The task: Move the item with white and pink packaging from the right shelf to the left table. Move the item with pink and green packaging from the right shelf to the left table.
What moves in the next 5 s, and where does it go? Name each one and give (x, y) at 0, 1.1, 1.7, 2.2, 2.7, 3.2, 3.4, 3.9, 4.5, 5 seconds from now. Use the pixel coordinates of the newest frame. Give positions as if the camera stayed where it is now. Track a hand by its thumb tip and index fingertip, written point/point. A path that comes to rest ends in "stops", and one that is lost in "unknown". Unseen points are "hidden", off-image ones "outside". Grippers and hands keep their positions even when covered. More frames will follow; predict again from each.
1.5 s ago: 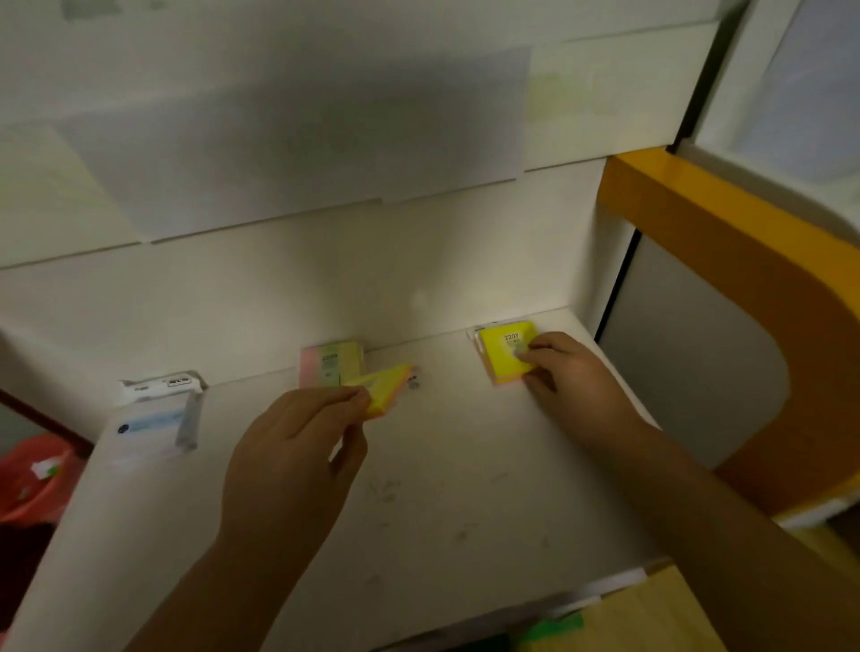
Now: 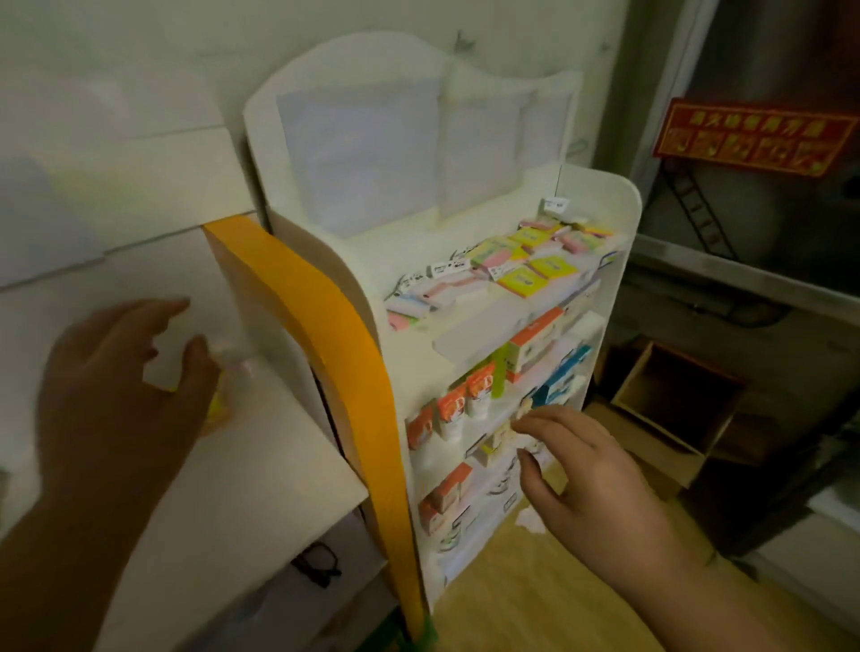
white and blue sticky note pack: (410, 305) (410, 305) (410, 305) (410, 305) (417, 297) (445, 292) (449, 284) (424, 228) outside outside
white and pink sticky note pack: (437, 293) (437, 293) (437, 293) (436, 272) (501, 242) (501, 242) (485, 240) (459, 209) outside outside
left hand: (200, 336)/(194, 287) (516, 336)/(492, 306) (434, 346)/(415, 317) (410, 354)/(396, 315) (417, 325)/(409, 305) (449, 313)/(438, 294) (457, 300)/(447, 290) (431, 271)/(427, 240) outside outside
right hand: (521, 463)/(511, 431) (655, 425)/(641, 390) (479, 309)/(465, 284) (455, 276)/(447, 269) (515, 246)/(506, 243) (513, 248)/(509, 246) (494, 251)/(490, 247) (465, 219)/(461, 218) (208, 620)/(195, 621) outside

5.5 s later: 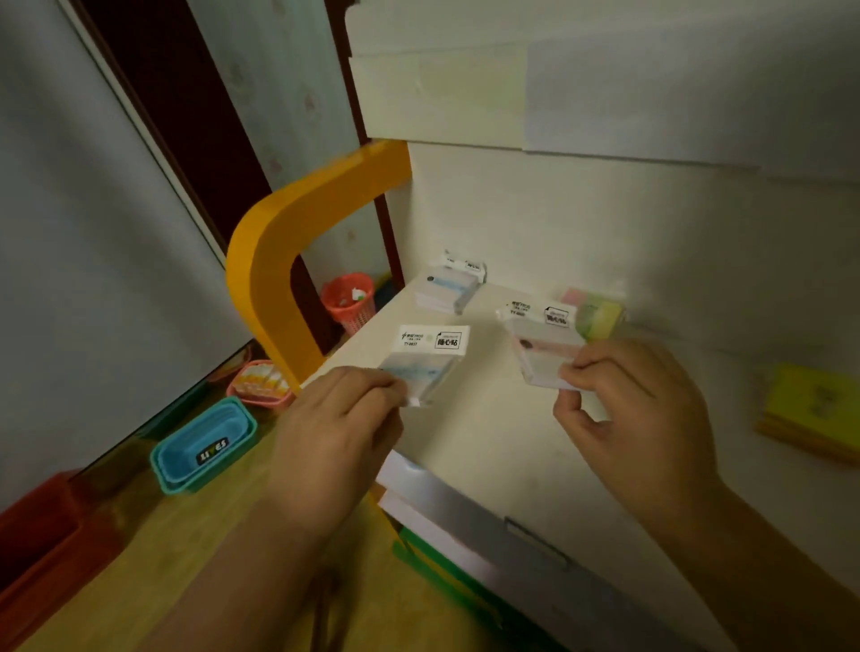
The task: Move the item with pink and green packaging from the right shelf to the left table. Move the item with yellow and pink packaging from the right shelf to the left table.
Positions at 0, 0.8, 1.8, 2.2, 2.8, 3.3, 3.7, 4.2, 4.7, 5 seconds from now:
white and blue sticky note pack: (421, 370) (453, 281) hidden hidden hidden hidden hidden hidden hidden hidden
white and pink sticky note pack: (546, 352) (613, 351) (432, 279) (436, 280) (445, 283) stops
left hand: (396, 413)/(398, 394) (433, 308)/(438, 303) (384, 326)/(377, 279) (404, 320)/(401, 273) (543, 340)/(560, 280) unknown
right hand: (581, 376)/(578, 377) (625, 379)/(631, 379) (435, 316)/(428, 300) (440, 308)/(439, 292) (739, 395)/(786, 332) unknown

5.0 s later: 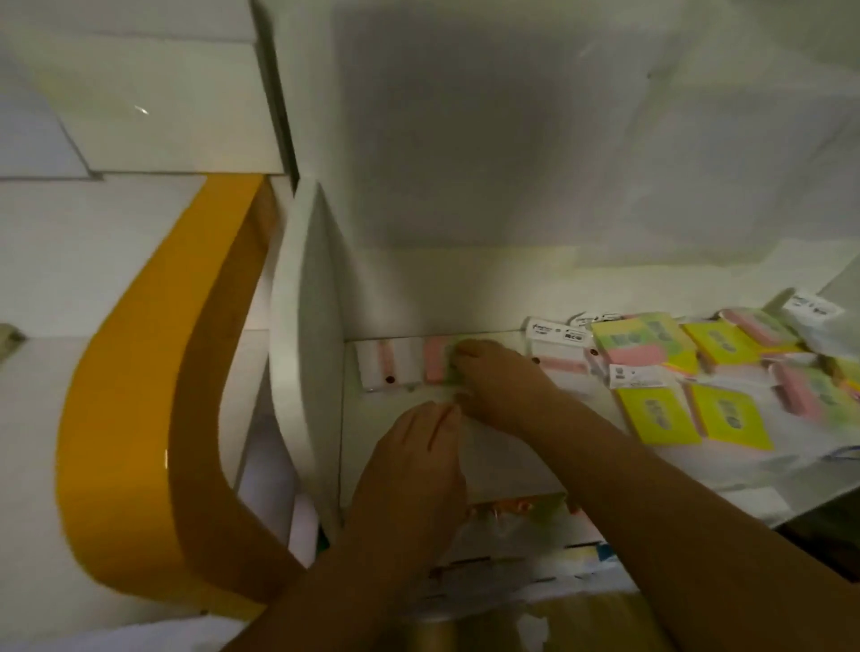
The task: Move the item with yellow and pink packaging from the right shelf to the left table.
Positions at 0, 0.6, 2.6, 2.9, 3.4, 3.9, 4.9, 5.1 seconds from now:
white and pink sticky note pack: (388, 362) (392, 354) hidden hidden outside outside outside outside
pink and green sticky note pack: (446, 359) (506, 351) hidden hidden outside outside outside outside
left hand: (443, 496)/(448, 427) (413, 410)/(417, 353) unknown
right hand: (463, 394)/(459, 365) (532, 374)/(523, 358) unknown

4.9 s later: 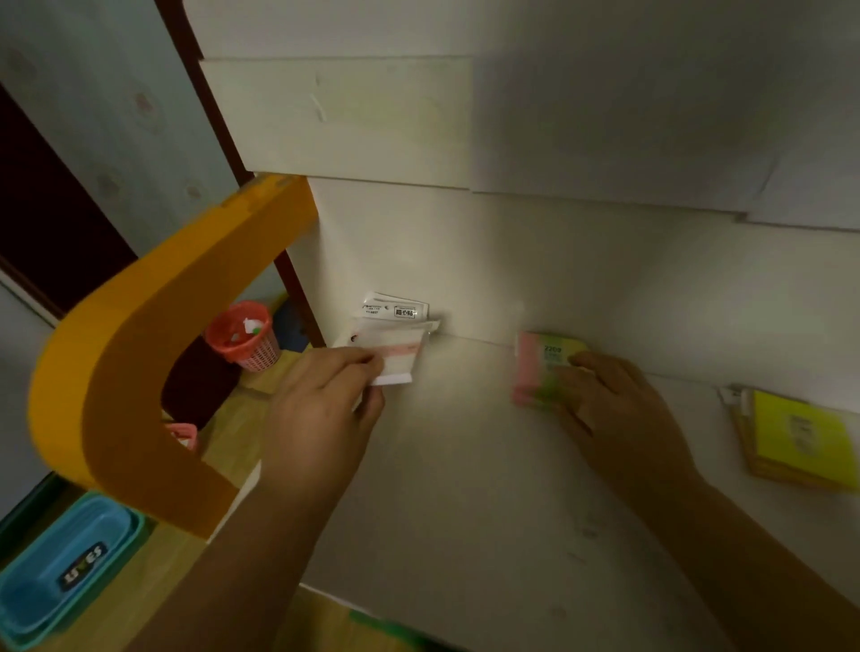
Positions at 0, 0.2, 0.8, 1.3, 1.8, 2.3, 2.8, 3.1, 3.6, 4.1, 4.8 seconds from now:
white and pink sticky note pack: (390, 351) (387, 325) (385, 342) (381, 344) (388, 355) (376, 342) (399, 351) (414, 357) stops
left hand: (371, 387)/(371, 362) (375, 357)/(374, 337) (379, 376)/(374, 355) (400, 377)/(380, 354) (422, 397)/(387, 365) (414, 357)/(375, 349) (507, 360)/(473, 319) outside unknown
right hand: (565, 401)/(563, 375) (574, 426)/(577, 393) (574, 463)/(568, 428) (599, 542)/(596, 498) outside outside outside unknown

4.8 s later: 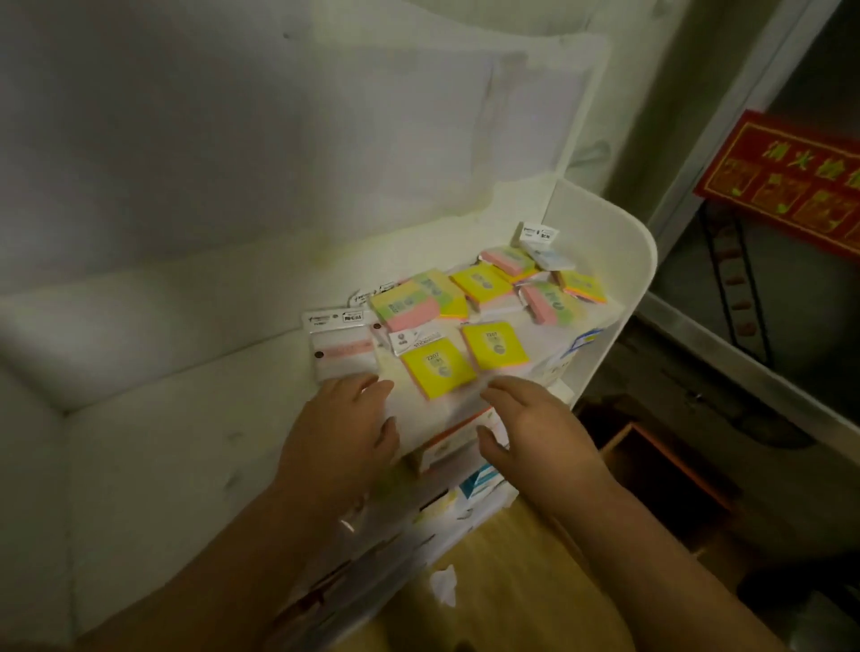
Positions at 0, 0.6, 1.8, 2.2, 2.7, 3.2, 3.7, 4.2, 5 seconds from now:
white and pink sticky note pack: (343, 351) (343, 351) (343, 350) (327, 384) hidden hidden hidden hidden hidden
yellow and pink sticky note pack: (438, 366) (431, 360) (519, 356) (449, 362) outside hidden hidden hidden hidden
left hand: (391, 415)/(386, 381) (358, 399)/(342, 364) (328, 408)/(341, 364) (304, 431)/(302, 395) unknown
right hand: (484, 437)/(483, 398) (450, 380)/(440, 368) (535, 365)/(520, 347) (458, 375)/(467, 357) (96, 646)/outside unknown

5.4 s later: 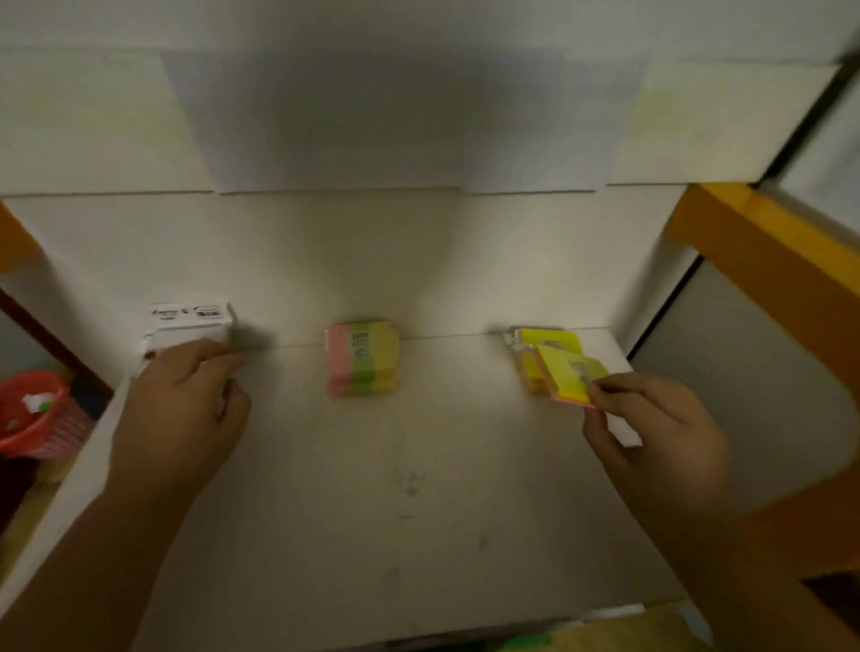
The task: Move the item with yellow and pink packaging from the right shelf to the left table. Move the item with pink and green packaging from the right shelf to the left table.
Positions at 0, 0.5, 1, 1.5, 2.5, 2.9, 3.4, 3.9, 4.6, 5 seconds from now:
yellow and pink sticky note pack: (572, 374) (561, 344) (554, 351) (587, 357) hidden hidden hidden hidden hidden hidden
left hand: (229, 380)/(232, 355) (400, 422)/(413, 404) (407, 429)/(423, 415) (552, 421)/(569, 392) outside outside outside outside outside outside
right hand: (600, 403)/(596, 393) (572, 381)/(568, 376) (567, 395)/(563, 361) (768, 527)/(771, 476) outside outside outside outside outside outside

